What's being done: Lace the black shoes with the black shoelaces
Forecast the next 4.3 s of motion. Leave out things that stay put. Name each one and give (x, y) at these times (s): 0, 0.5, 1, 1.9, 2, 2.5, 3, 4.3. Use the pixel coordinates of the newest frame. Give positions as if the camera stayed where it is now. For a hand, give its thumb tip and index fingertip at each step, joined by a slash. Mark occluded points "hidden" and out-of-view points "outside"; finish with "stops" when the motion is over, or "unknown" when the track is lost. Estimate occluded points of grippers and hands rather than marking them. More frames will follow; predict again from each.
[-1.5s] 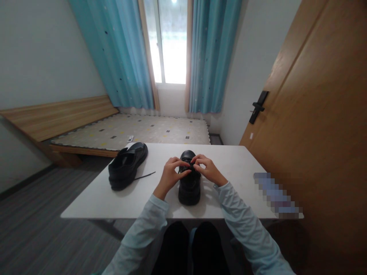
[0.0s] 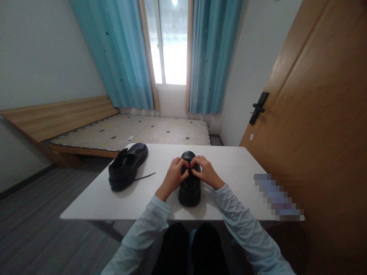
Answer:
left hand: (186, 170)/(188, 169) (187, 170)/(187, 168) (185, 166)/(183, 164) (168, 157)/(171, 160) (172, 157)/(174, 161) (188, 167)/(187, 163) (186, 170)/(188, 166) (187, 172)/(189, 168)
right hand: (193, 169)/(192, 168) (193, 168)/(193, 167) (195, 164)/(197, 163) (202, 161)/(201, 166) (200, 161)/(201, 165) (193, 166)/(195, 166) (193, 165)/(195, 166) (195, 163)/(197, 164)

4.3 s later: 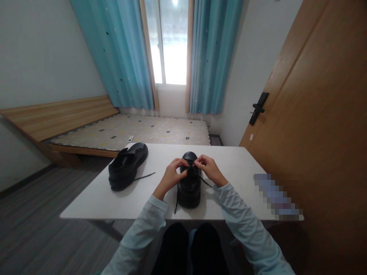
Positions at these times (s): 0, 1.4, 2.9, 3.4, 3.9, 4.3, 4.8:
black shoelace: (192, 166) (190, 165) (190, 167) (188, 167) (182, 162) (190, 167) (194, 166)
left hand: (186, 171)/(189, 168) (186, 166)/(187, 166) (188, 170)/(187, 167) (187, 168)/(185, 165) (169, 160)/(167, 157) (165, 157)/(171, 162) (188, 170)/(189, 161)
right hand: (194, 162)/(196, 164) (196, 163)/(196, 164) (192, 172)/(190, 165) (192, 172)/(191, 164) (192, 173)/(192, 165) (195, 164)/(194, 163) (195, 165)/(196, 165)

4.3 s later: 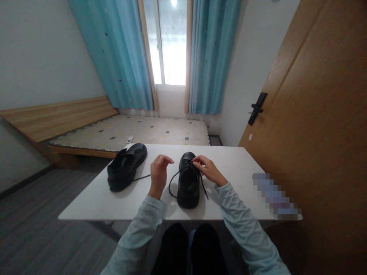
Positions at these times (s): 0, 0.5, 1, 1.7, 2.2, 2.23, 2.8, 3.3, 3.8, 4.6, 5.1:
black shoelace: (189, 167) (193, 166) (193, 165) (195, 164) (197, 163) (197, 163) (200, 158) (198, 170) (188, 164) stops
left hand: (163, 157)/(169, 162) (187, 170)/(188, 161) (186, 170)/(188, 162) (185, 170)/(188, 163) (185, 169)/(188, 163) (185, 169)/(188, 163) (185, 169)/(187, 163) (183, 164)/(186, 163) (183, 165)/(183, 164) (182, 162)/(182, 164) (185, 167)/(183, 164)
right hand: (193, 164)/(192, 163) (194, 165)/(195, 165) (195, 161)/(196, 163) (199, 161)/(203, 154) (205, 156)/(208, 152) (205, 155)/(208, 152) (213, 150)/(214, 151) (197, 160)/(196, 160) (189, 172)/(188, 162) stops

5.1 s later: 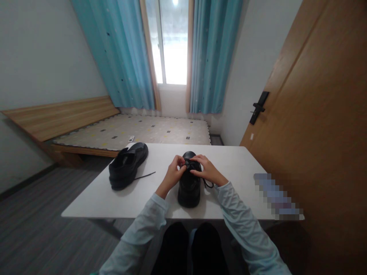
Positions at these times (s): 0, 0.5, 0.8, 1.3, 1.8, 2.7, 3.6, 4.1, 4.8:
black shoelace: (188, 164) (187, 164) (187, 164) (185, 162) (182, 162) (178, 163) (198, 168) stops
left hand: (186, 166)/(184, 164) (185, 163)/(183, 164) (184, 165)/(184, 163) (178, 162)/(179, 161) (175, 159)/(176, 158) (165, 159)/(168, 156) (186, 165)/(186, 158) stops
right hand: (190, 172)/(189, 160) (190, 171)/(189, 160) (190, 172)/(188, 160) (191, 171)/(188, 160) (191, 171)/(188, 160) (191, 171)/(189, 161) (198, 161)/(195, 161) (197, 163)/(197, 163) (196, 159)/(198, 159)

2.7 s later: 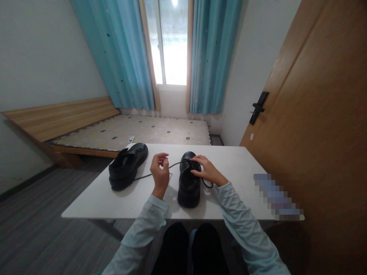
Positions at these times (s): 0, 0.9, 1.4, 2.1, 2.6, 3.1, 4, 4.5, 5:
black shoelace: (178, 163) (198, 169) (199, 169) (198, 167) (199, 165) (200, 165) (201, 162) (199, 173) (198, 174)
left hand: (165, 160)/(168, 156) (186, 165)/(186, 158) (187, 167)/(187, 159) (187, 167)/(187, 160) (186, 167)/(186, 159) (187, 167)/(186, 159) (186, 167)/(183, 158) (182, 163)/(183, 162) (183, 162)/(182, 162)
right hand: (191, 172)/(189, 161) (197, 162)/(195, 162) (197, 163)/(197, 163) (196, 159)/(198, 159) (203, 156)/(206, 152) (205, 153)/(208, 150) (212, 151)/(211, 147) (197, 160)/(197, 156) (189, 174)/(191, 156)

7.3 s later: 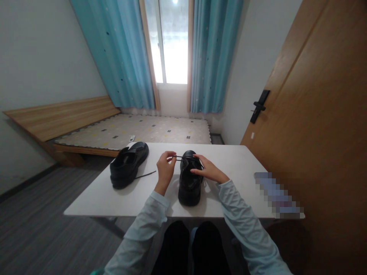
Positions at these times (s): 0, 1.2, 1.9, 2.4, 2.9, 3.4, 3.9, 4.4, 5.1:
black shoelace: (181, 159) (175, 158) (175, 158) (188, 159) (190, 159) (199, 158) (206, 155) (203, 160) (189, 158)
left hand: (175, 156)/(176, 155) (167, 152)/(161, 152) (163, 153)/(164, 154) (177, 158)/(182, 154) (181, 161)/(184, 159) (180, 161)/(183, 160) (181, 160)/(182, 160) stops
right hand: (191, 171)/(191, 156) (192, 171)/(193, 158) (191, 170)/(193, 159) (198, 160)/(194, 159) (199, 161)/(197, 160) (204, 152)/(207, 153) (222, 146)/(225, 147) (220, 148)/(220, 147) (190, 169)/(190, 157)

